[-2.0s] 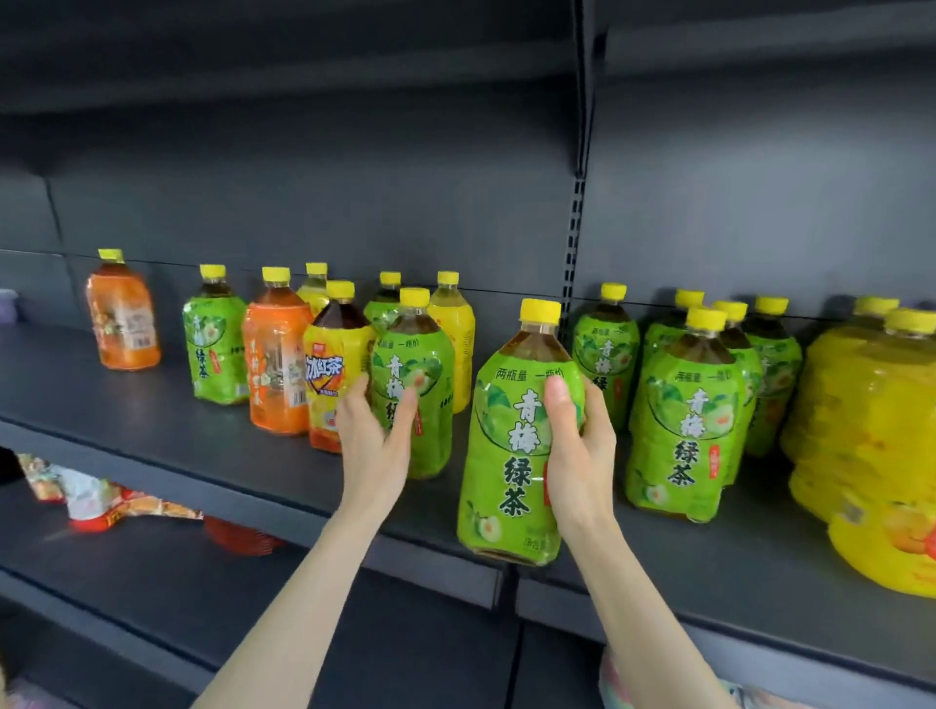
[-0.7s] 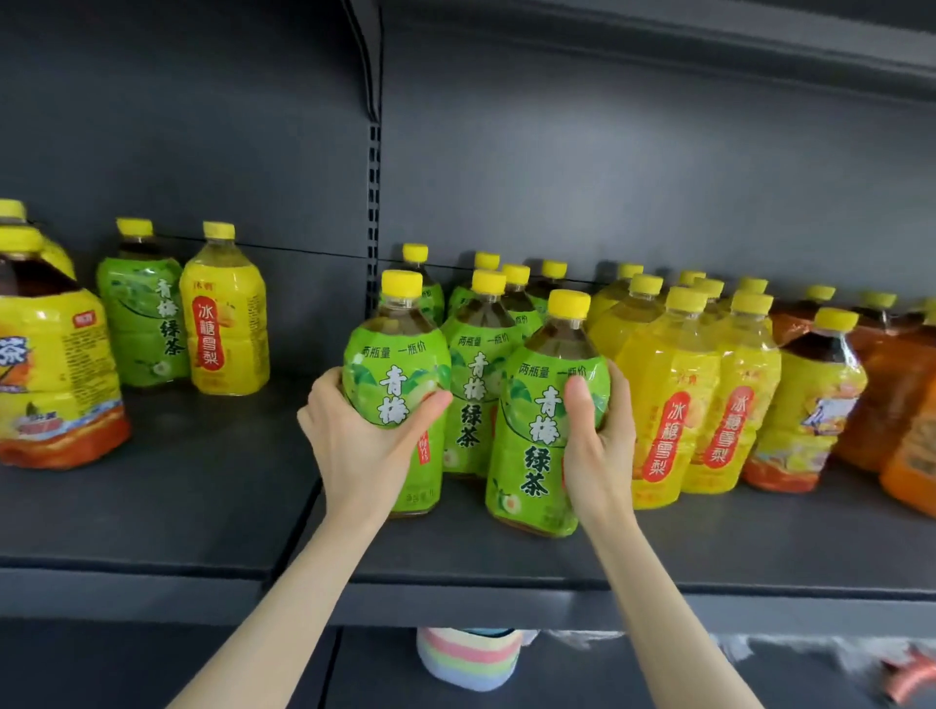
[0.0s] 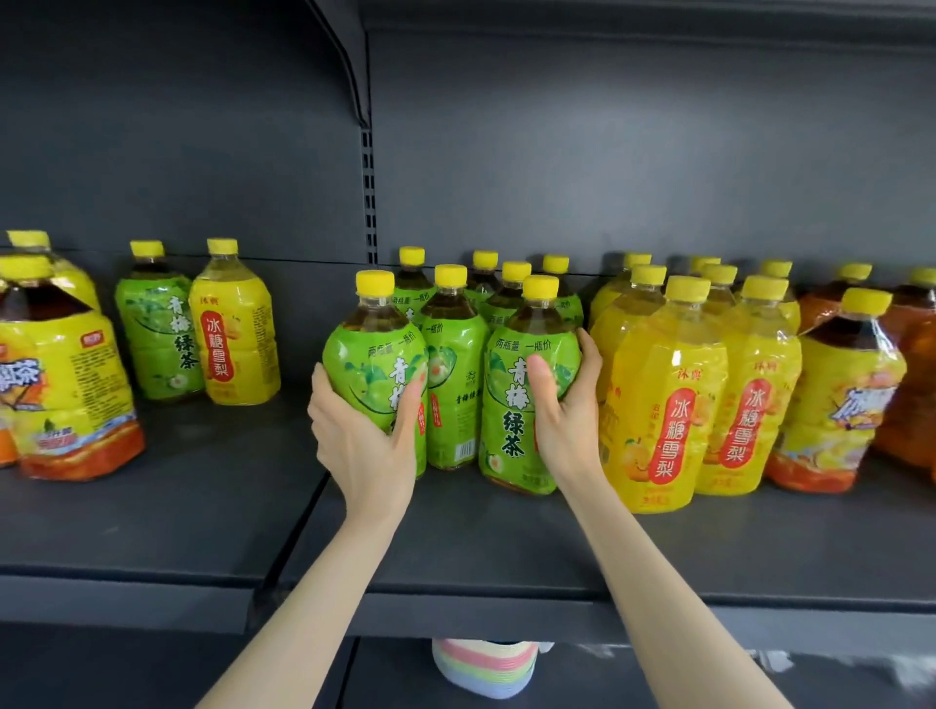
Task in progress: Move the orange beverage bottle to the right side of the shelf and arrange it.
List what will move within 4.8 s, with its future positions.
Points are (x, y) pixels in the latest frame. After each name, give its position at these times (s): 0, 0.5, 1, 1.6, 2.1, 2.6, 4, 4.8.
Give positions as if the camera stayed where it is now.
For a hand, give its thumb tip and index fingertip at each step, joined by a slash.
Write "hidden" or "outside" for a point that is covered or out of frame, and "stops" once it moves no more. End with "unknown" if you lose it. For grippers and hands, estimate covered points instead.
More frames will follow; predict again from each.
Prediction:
green plum tea bottle: (376, 383) (394, 398) stops
yellow-label iced tea bottle: (834, 402) (834, 402) (834, 402) (834, 402) (828, 400) (878, 438) (84, 492) (123, 409)
yellow-label iced tea bottle: (58, 383) (58, 383) (58, 383) (58, 383) (58, 383) (58, 383) (58, 383) (32, 395)
left hand: (423, 380)/(324, 359) (431, 397)/(335, 361) (408, 439)/(362, 400) (711, 412)/(648, 363) (734, 372)/(642, 333) (734, 376)/(641, 337) outside (8, 355)/outside
right hand: (531, 356)/(575, 327) (523, 358)/(574, 333) (546, 389)/(569, 359) (820, 427)/(803, 424) (828, 394)/(890, 352) (890, 438)/(885, 403) (18, 432)/(100, 419) (58, 370)/(150, 357)

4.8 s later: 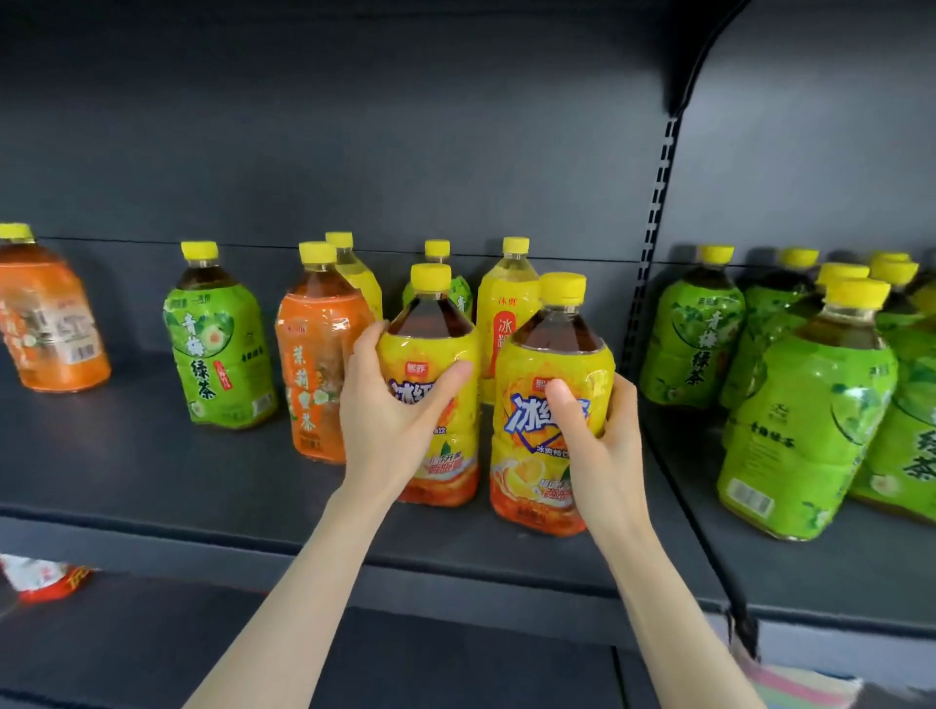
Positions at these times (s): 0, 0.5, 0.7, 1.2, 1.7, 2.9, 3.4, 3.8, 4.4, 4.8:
yellow-label iced tea bottle: (551, 417) (600, 465) (735, 521) hidden hidden outside outside outside outside outside
yellow-label iced tea bottle: (430, 398) (449, 439) (545, 477) outside hidden outside outside outside outside outside
left hand: (465, 361)/(390, 308) (477, 436)/(445, 392) (588, 493)/(537, 427) unknown
right hand: (549, 379)/(577, 364) (619, 431)/(615, 416) (774, 488)/(751, 467) unknown

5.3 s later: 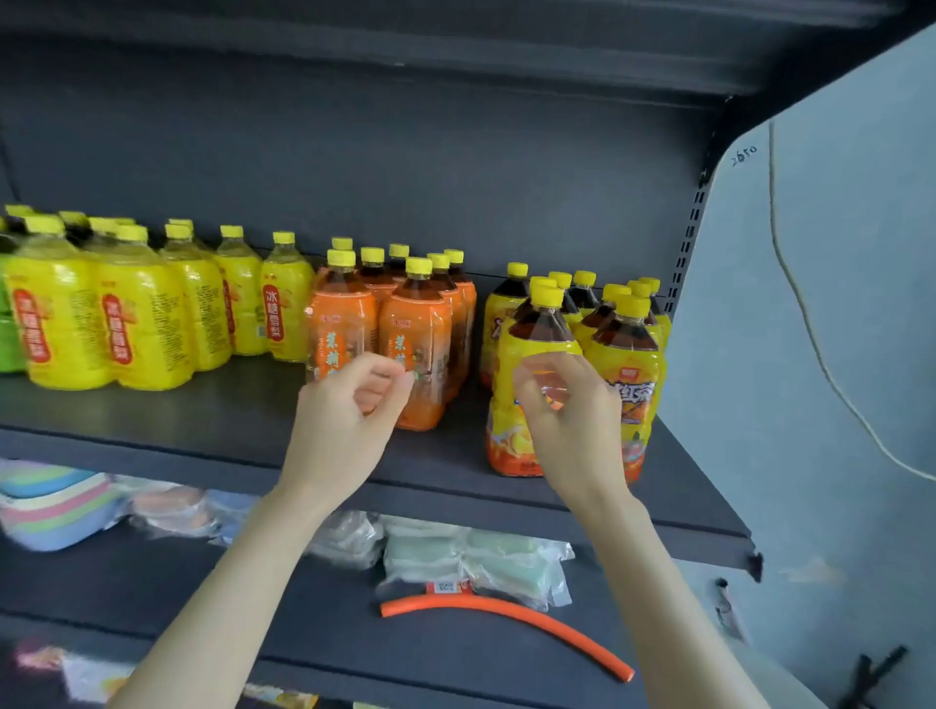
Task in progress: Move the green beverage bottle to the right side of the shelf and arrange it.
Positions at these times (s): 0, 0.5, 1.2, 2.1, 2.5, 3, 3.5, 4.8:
yellow-label iced tea bottle: (497, 381) (460, 373) stops
left hand: (409, 377)/(411, 373) outside outside outside outside outside outside outside
right hand: (521, 367)/(515, 366) outside outside outside outside outside outside outside

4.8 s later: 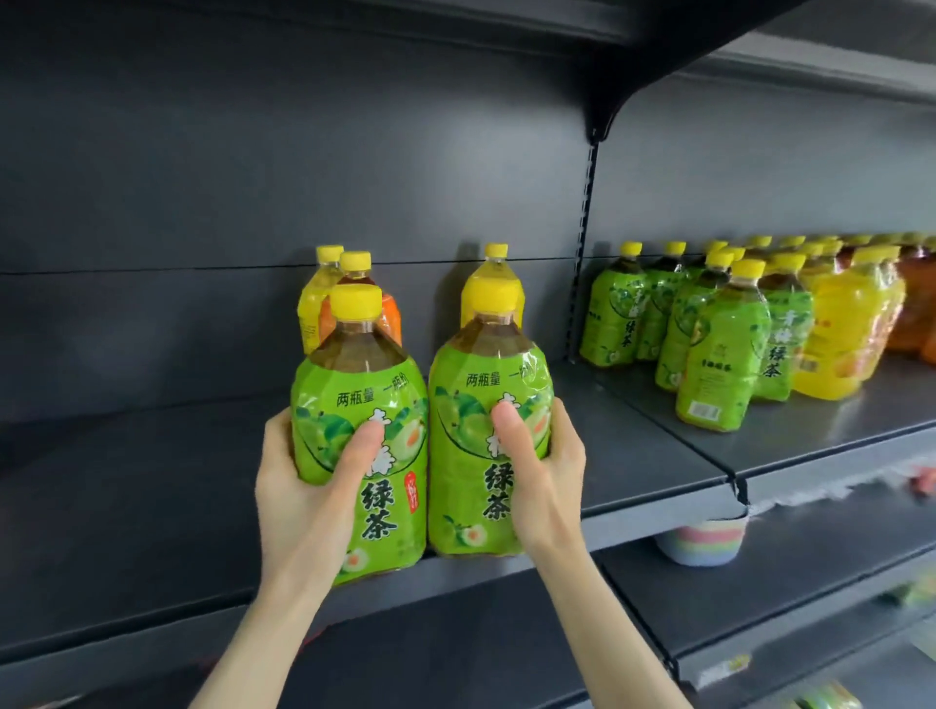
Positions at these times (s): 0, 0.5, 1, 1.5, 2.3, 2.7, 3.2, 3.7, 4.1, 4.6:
green plum tea bottle: (490, 436) (917, 476) (910, 401) (813, 360) (797, 356) (840, 353) stops
green plum tea bottle: (361, 446) (804, 485) (847, 393) (813, 365) (790, 359) stops
orange jasmine tea bottle: (373, 310) (373, 310) (373, 310) (373, 310) (373, 310) (373, 310) (373, 310) (373, 310) (378, 353) (378, 352)
yellow pear drink bottle: (493, 278) (493, 278) (493, 278) (493, 278) (493, 278) (493, 278) (493, 278) (493, 278) (493, 278) (494, 320)
left hand: (370, 432)/(337, 402) (873, 471)/(774, 432) (920, 368)/(811, 351) (868, 345)/(793, 335) (848, 343)/(764, 347) (834, 366)/(786, 355) (786, 402)/(786, 407) (546, 415)/(549, 411) (415, 334)/(345, 314) (407, 306)/(335, 283)
right hand: (494, 407)/(492, 395) outside/(931, 424) outside/(926, 355) (895, 332)/(842, 321) (860, 333)/(828, 318) (899, 343)/(889, 306) (843, 374)/(827, 376) (631, 376)/(617, 371) (504, 321)/(502, 309) (470, 294)/(508, 267)

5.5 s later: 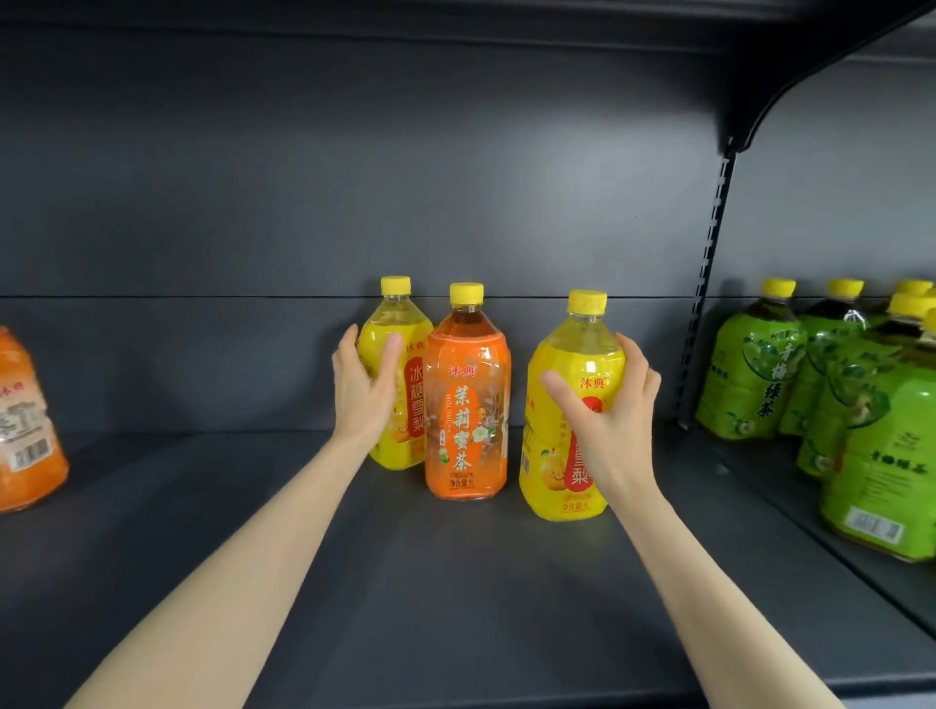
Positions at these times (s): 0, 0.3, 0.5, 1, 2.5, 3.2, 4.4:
yellow pear drink bottle: (573, 417) (572, 416) (568, 420) (572, 469) hidden outside outside
yellow pear drink bottle: (395, 380) (393, 382) (380, 397) (391, 476) outside outside outside
left hand: (395, 333)/(362, 320) (405, 341)/(369, 326) (387, 352)/(350, 334) (374, 429)/(355, 403) outside outside outside
right hand: (540, 373)/(607, 332) (563, 372)/(613, 333) (554, 376)/(606, 331) (559, 438)/(574, 403) unknown

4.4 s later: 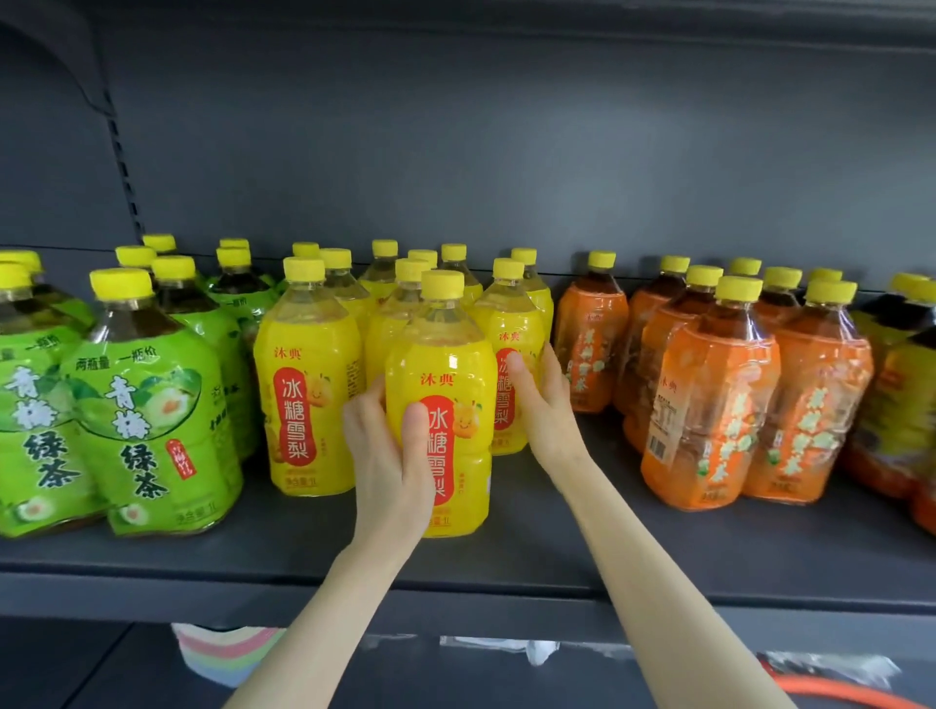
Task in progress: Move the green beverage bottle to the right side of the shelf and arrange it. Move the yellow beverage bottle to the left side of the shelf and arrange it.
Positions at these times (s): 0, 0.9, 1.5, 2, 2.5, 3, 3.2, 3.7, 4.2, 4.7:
yellow pear drink bottle: (507, 358) (524, 326) hidden hidden hidden hidden hidden hidden hidden hidden
yellow pear drink bottle: (440, 417) (479, 403) (507, 407) (507, 407) hidden hidden hidden hidden hidden hidden
left hand: (416, 399)/(394, 372) (441, 409)/(429, 382) outside outside outside outside outside outside outside outside
right hand: (509, 350)/(536, 336) (507, 399)/(531, 353) (169, 434)/(197, 412) outside outside outside outside outside outside outside

